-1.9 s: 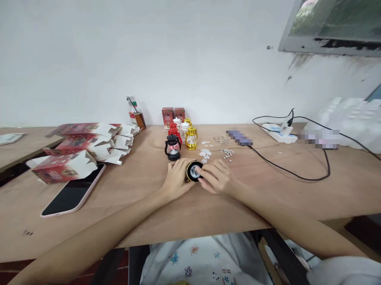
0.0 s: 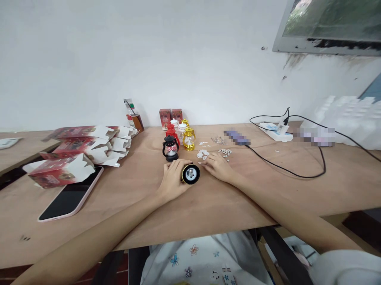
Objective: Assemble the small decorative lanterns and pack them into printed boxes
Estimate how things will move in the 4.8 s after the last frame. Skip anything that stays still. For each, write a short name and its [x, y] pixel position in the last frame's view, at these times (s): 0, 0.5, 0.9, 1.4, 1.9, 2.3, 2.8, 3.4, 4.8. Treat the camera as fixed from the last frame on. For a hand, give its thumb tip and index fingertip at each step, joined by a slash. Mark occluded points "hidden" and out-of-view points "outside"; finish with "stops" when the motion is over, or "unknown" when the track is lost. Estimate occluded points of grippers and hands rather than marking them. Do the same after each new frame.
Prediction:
white battery cover: [204, 162] [193, 170] [192, 172] [192, 173] [192, 172] [195, 177] [195, 171] [195, 166] [193, 171]
left hand: [191, 179]/[191, 165] [188, 174]/[187, 162] [188, 177]/[189, 162] [190, 178]/[190, 164] [190, 177]/[188, 165] [192, 180]/[192, 166] [190, 174]/[187, 163] [185, 173]/[185, 161] [189, 178]/[188, 164]
right hand: [203, 164]/[202, 166] [199, 176]/[196, 177] [196, 178]/[195, 178] [197, 178]/[194, 179] [191, 185]/[192, 176] [193, 183]/[195, 177] [196, 176]/[199, 171] [212, 151]/[212, 150] [202, 144]/[204, 145]

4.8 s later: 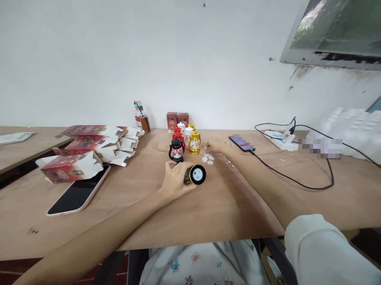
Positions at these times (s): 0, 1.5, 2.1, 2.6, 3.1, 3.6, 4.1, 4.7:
bronze mini lantern: [193, 174] [194, 174] [193, 177] [196, 180] [195, 181] [195, 182] [195, 183] [192, 170]
white battery cover: [198, 174] [201, 174] [201, 177] [204, 180] [203, 180] [203, 182] [203, 183] [198, 170]
left hand: [194, 181]/[194, 167] [194, 179]/[196, 166] [194, 183]/[198, 169] [196, 187]/[199, 172] [196, 186]/[199, 172] [197, 187]/[200, 173] [197, 188]/[200, 173] [193, 176]/[191, 163]
right hand: [207, 148]/[209, 149] [208, 173]/[202, 172] [206, 176]/[203, 176] [208, 176]/[207, 177] [207, 178]/[206, 178] [206, 182]/[206, 181] [205, 179]/[206, 181] [221, 154]/[221, 155]

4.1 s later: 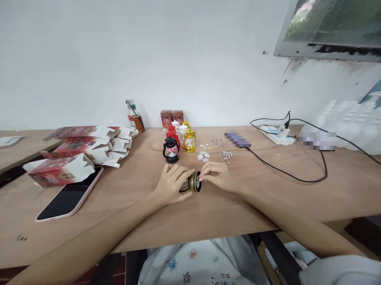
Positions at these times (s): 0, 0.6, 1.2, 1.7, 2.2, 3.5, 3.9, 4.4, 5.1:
bronze mini lantern: [189, 181] [186, 168] [188, 174] [185, 169] [184, 169] [182, 163] stops
white battery cover: [198, 181] [192, 168] [194, 175] [191, 174] [190, 174] hidden hidden hidden hidden
small metal hanging ring: hidden hidden hidden [222, 137] [225, 134] [203, 161] stops
left hand: [192, 187]/[195, 172] [188, 175]/[185, 162] [191, 178]/[188, 165] [185, 173]/[190, 162] [187, 174]/[190, 162] [174, 164]/[178, 156] stops
right hand: [199, 178]/[200, 180] [216, 151]/[216, 152] [221, 144]/[220, 144] [224, 137]/[223, 139] [224, 132]/[226, 130] [207, 162]/[207, 162] stops

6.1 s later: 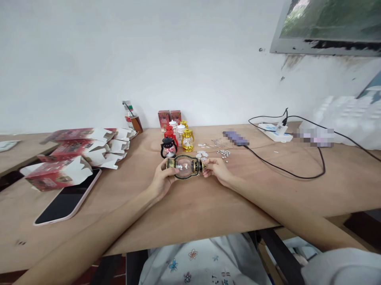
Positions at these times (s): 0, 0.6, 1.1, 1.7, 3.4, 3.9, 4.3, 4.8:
bronze mini lantern: [184, 166] [191, 167] [189, 170] [203, 160] [212, 160] stops
red printed box: [82, 135] [82, 135] [82, 135] [82, 135] hidden [146, 82] [174, 108] [183, 108]
small metal hanging ring: [203, 164] [208, 155] hidden hidden hidden hidden hidden hidden
left hand: [180, 171]/[177, 162] [193, 179]/[185, 170] [197, 180]/[193, 163] [195, 190]/[197, 175] unknown
right hand: [198, 164]/[203, 167] [215, 149]/[214, 152] [197, 178]/[202, 152] [200, 169]/[204, 155] [205, 184]/[198, 183] [188, 122]/[179, 108] [195, 108]/[189, 105] [205, 109]/[195, 107]

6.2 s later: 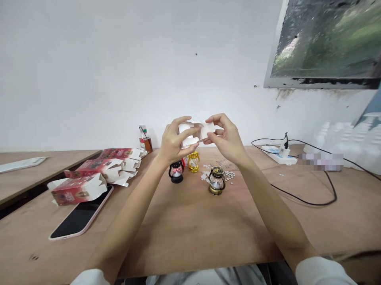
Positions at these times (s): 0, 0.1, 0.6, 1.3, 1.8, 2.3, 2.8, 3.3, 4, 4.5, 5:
red printed box: [192, 133] [192, 134] [190, 135] [187, 141] [185, 141] [187, 139] [195, 146] [190, 118] [189, 145] [186, 140] [184, 139]
left hand: [198, 142]/[200, 130] [197, 141]/[198, 133] [194, 138]/[193, 132] [194, 143]/[195, 139] [194, 145]/[192, 139] [203, 152]/[200, 126] [209, 165]/[195, 135] [187, 127]/[179, 106] [189, 151]/[189, 127] [188, 143]/[177, 118] [186, 143]/[177, 119]
right hand: [209, 134]/[207, 124] [208, 135]/[206, 125] [206, 135]/[204, 125] [197, 140]/[196, 132] [197, 142]/[201, 135] [201, 138]/[205, 133] [201, 145]/[189, 124] [184, 155]/[179, 138] [197, 144]/[192, 124] [207, 137]/[205, 119] [211, 180]/[217, 171]

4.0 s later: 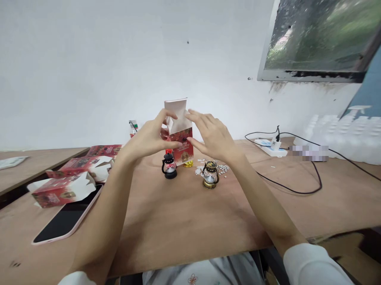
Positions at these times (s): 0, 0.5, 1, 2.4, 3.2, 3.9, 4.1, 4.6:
bronze mini lantern: [210, 174] [210, 174] [211, 175] [200, 132] [199, 134] [201, 144] [199, 147] [196, 151]
red printed box: [180, 139] [177, 135] [175, 133] [197, 162] [193, 154] [198, 163] [199, 166] [197, 161]
left hand: [181, 146]/[180, 121] [180, 137]/[167, 111] [177, 138]/[166, 112] [205, 157]/[193, 137] [197, 157]/[191, 134] [201, 162]/[201, 140] [202, 164]/[203, 143] [195, 158]/[209, 127]
right hand: [189, 138]/[183, 117] [199, 131]/[197, 112] [204, 174]/[210, 165] [200, 130]/[198, 122] [195, 144]/[199, 124] [200, 152]/[202, 151] [201, 152]/[201, 154] [209, 133]/[207, 110]

